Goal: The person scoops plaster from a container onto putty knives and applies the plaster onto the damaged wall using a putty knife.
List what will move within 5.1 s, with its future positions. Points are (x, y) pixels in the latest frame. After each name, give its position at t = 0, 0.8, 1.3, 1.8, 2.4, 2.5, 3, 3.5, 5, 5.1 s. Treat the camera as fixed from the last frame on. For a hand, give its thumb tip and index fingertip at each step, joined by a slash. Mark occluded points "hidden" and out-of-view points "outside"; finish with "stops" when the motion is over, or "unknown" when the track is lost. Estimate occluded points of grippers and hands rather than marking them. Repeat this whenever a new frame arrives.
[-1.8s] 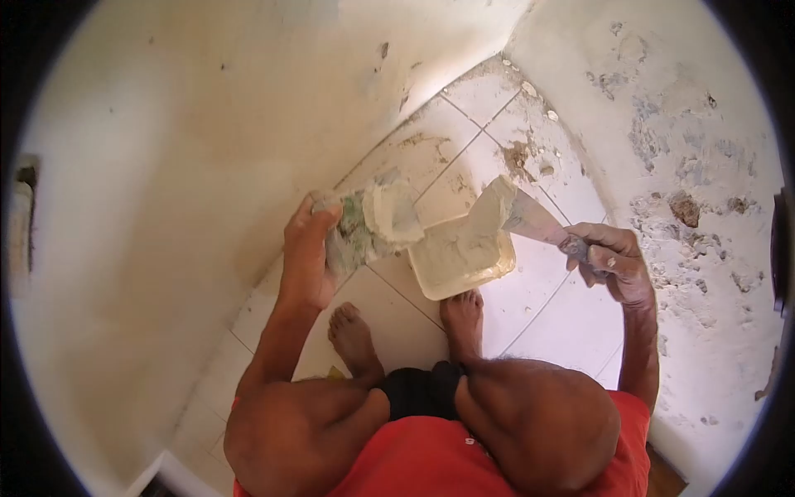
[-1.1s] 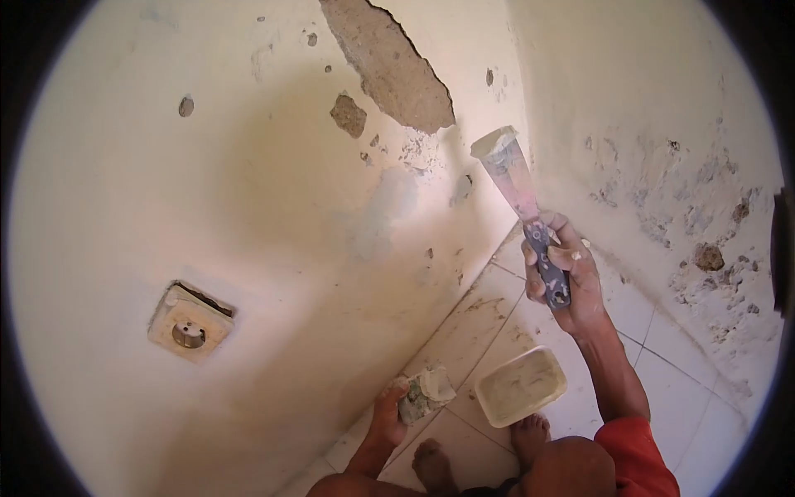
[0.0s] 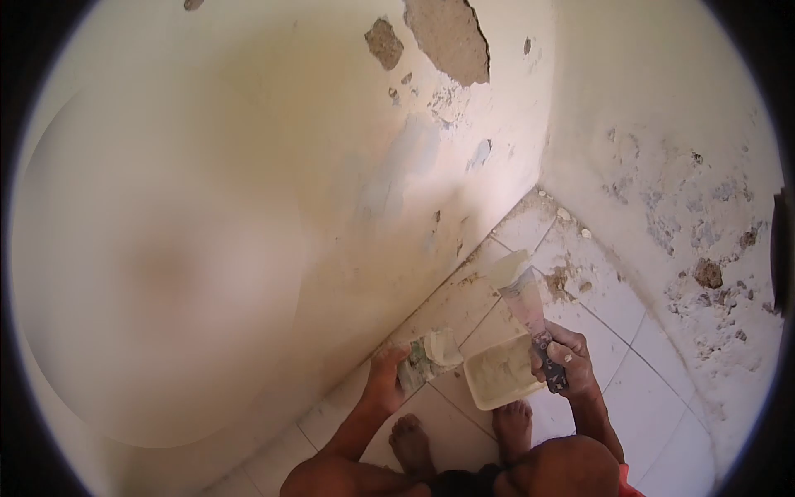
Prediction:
narrow putty knife with dark handle: (535, 323) (532, 347) (552, 349) (535, 365) (564, 332) (571, 338) (648, 330) (593, 129) (550, 143) (565, 144)
wide green-stained scraper: (425, 359) (456, 344) (453, 342) (449, 344) (397, 365) (393, 363) (388, 371) (385, 380) stops
rectangular plastic plaster tub: (506, 372) (506, 372) (506, 372) (506, 372) (514, 370) (521, 369) (605, 361) (635, 335) stops
left hand: (405, 347)/(413, 342) (441, 321)/(445, 314) (434, 323)/(435, 316) (433, 325)/(435, 315) (380, 347)/(382, 341) (376, 349)/(378, 342) (373, 359)/(377, 351) (368, 367)/(375, 360) stops
right hand: (551, 346)/(529, 326) (542, 360)/(531, 345) (555, 369)/(552, 345) (553, 371)/(540, 365) (556, 354)/(566, 352) (564, 356)/(574, 354) (641, 340)/(635, 341) (577, 123)/(574, 107) (520, 115)/(519, 102) (530, 113)/(532, 101)

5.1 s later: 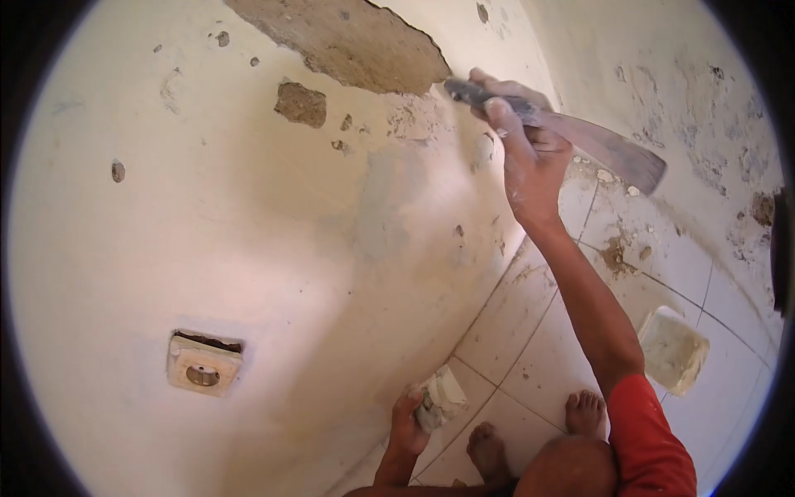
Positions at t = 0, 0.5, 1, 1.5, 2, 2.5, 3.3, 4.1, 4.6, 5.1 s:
narrow putty knife with dark handle: (550, 122) (543, 126) (530, 121) (531, 127) (531, 120) (532, 112) (559, 100) (537, 112) (538, 114) (484, 56)
right hand: (494, 101)/(491, 85) (474, 116)/(467, 102) (471, 116)/(465, 102) (465, 120)/(457, 112) (470, 107)/(456, 101) (470, 98)/(462, 104) (491, 89)/(480, 91) (488, 102)/(478, 98) (471, 116)/(474, 116) (468, 91)/(462, 85)

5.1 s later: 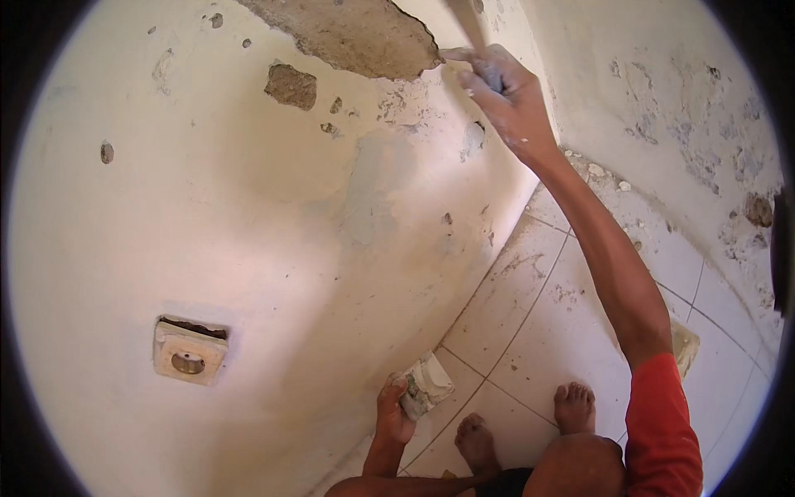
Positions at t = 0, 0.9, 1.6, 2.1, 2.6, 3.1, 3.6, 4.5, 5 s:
narrow putty knife with dark handle: (478, 43) (457, 42) (531, 101) (516, 39) (463, 75) (536, 151) (676, 301) (516, 335) (558, 296)
wide green-stained scraper: (421, 386) (417, 389) (414, 392) (415, 392) (415, 393) (417, 396) (451, 351) (448, 348) (418, 364)
left hand: (401, 381)/(409, 371) (399, 385)/(403, 376) (394, 388)/(399, 376) (397, 390)/(399, 381) (396, 391)/(397, 381) (399, 397)/(401, 387) (426, 346)/(427, 333) (428, 340)/(431, 332) (398, 367)/(395, 353)
right hand: (461, 77)/(455, 71) (433, 70)/(441, 68) (506, 110)/(499, 125) (477, 42)/(471, 55) (419, 107)/(451, 114) (520, 176)/(524, 177) (674, 319)/(666, 299) (553, 356)/(536, 336) (582, 304)/(567, 287)

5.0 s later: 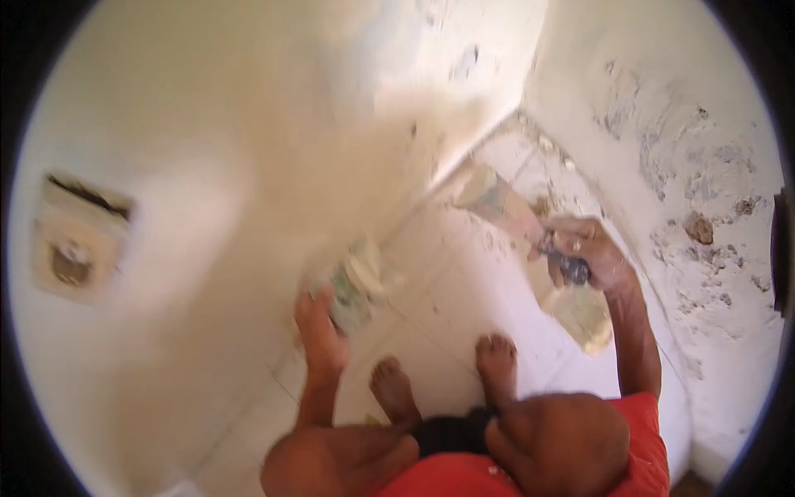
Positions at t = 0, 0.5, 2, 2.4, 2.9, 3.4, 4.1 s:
narrow putty knife with dark handle: (528, 230) (530, 30) (491, 49) (492, 19) (485, 62) (509, 111) (449, 251)
wide green-stained scraper: (352, 290) (370, 300) (367, 305) (367, 304) (369, 304) (359, 283) (371, 258)
left hand: (329, 291)/(325, 275) (348, 298)/(346, 290) (344, 304)/(344, 295) (344, 304)/(344, 295) (348, 303)/(346, 293) (334, 276)/(333, 263) (351, 261)/(351, 249)
right hand: (557, 240)/(534, 225) (540, 67)/(535, 29) (509, 91)/(498, 52) (489, 54)/(491, 7) (476, 97)/(481, 41) (507, 151)/(499, 102) (487, 280)/(456, 256)

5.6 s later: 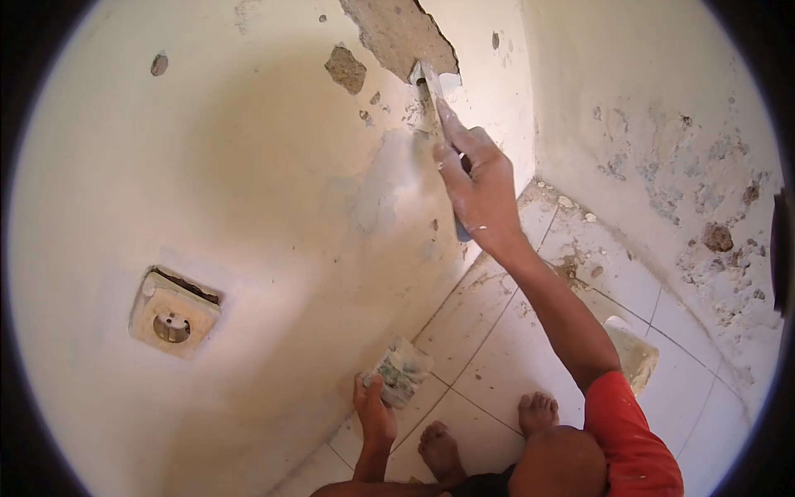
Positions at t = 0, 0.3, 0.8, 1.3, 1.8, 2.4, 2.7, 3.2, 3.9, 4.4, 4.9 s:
narrow putty knife with dark handle: (447, 134) (422, 147) (445, 139) (471, 169) (484, 138) (467, 168) (462, 141) (450, 158) (478, 354) (490, 347) (492, 347)
wide green-stained scraper: (397, 374) (398, 374) (399, 375) (398, 376) (399, 376) (404, 376) (401, 375) (402, 374) (412, 336) (424, 343) (417, 345)
left hand: (378, 377)/(375, 368) (378, 376)/(376, 368) (380, 379)/(378, 371) (379, 379)/(377, 370) (380, 380)/(377, 372) (384, 378)/(382, 369) (382, 379)/(380, 370) (382, 378)/(380, 368) (401, 350)/(389, 337) (414, 369)/(405, 357) (402, 370)/(398, 360)
right hand: (440, 149)/(443, 109) (410, 171)/(420, 126) (443, 157)/(443, 111) (471, 182)/(466, 142) (478, 149)/(478, 113) (465, 185)/(465, 146) (459, 163)/(459, 120) (449, 179)/(448, 136) (488, 352)/(478, 353) (500, 344)/(488, 345) (499, 347)/(489, 344)

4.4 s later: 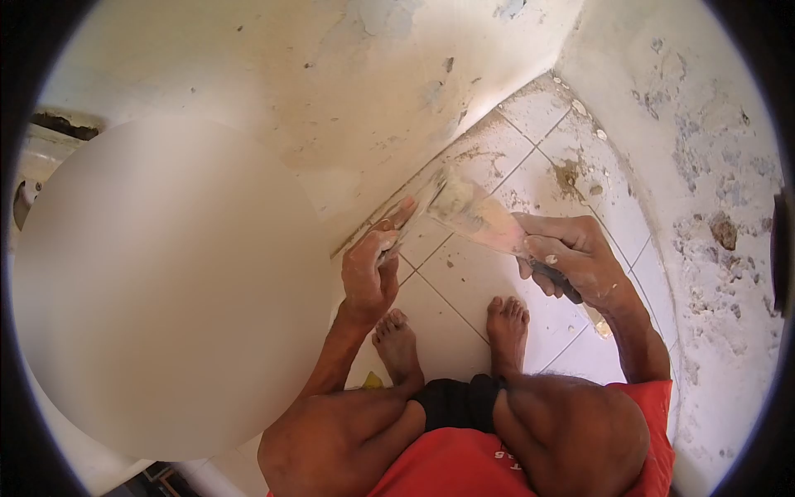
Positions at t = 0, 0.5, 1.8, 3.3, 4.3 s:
narrow putty knife with dark handle: (512, 240) (507, 239) outside outside outside
wide green-stained scraper: (414, 215) (406, 216) (291, 329) (302, 331) (317, 334)
left hand: (395, 250)/(385, 231) (382, 250)/(376, 234) (258, 374)/(228, 334) (275, 367)/(249, 332) (294, 369)/(256, 328)
right hand: (531, 240)/(506, 235) (521, 242)/(501, 233) outside (589, 15)/outside outside

